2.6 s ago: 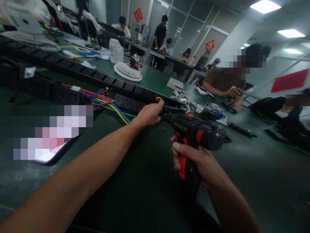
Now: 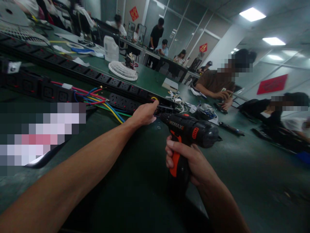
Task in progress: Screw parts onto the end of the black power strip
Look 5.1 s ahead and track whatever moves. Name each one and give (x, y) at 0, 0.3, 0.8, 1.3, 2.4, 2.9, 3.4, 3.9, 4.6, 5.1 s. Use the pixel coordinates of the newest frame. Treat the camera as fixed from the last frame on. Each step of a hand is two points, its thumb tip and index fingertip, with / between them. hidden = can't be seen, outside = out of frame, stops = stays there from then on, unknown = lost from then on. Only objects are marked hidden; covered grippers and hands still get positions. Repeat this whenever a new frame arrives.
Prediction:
black and orange cordless drill: (187, 138) (187, 138) (187, 138) (187, 138) (187, 138) (187, 138) (192, 140) (194, 142) (189, 141) (189, 142)
right hand: (166, 140)/(167, 141) (167, 140)/(166, 140) (166, 140)/(166, 141) (167, 140)/(167, 141) (166, 140)/(167, 141) (168, 138)/(165, 136) (174, 136)/(168, 138) (173, 139)/(172, 142) (168, 140)/(169, 143) (168, 142)/(169, 141)

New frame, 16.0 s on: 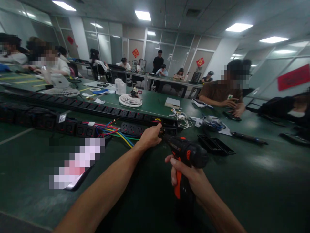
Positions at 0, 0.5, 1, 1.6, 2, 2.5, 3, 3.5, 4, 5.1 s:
black and orange cordless drill: (186, 161) (187, 161) (178, 162) (182, 161) stops
right hand: (169, 157)/(166, 160) (170, 158)/(166, 160) (161, 160)/(162, 161) (166, 159)/(167, 163) stops

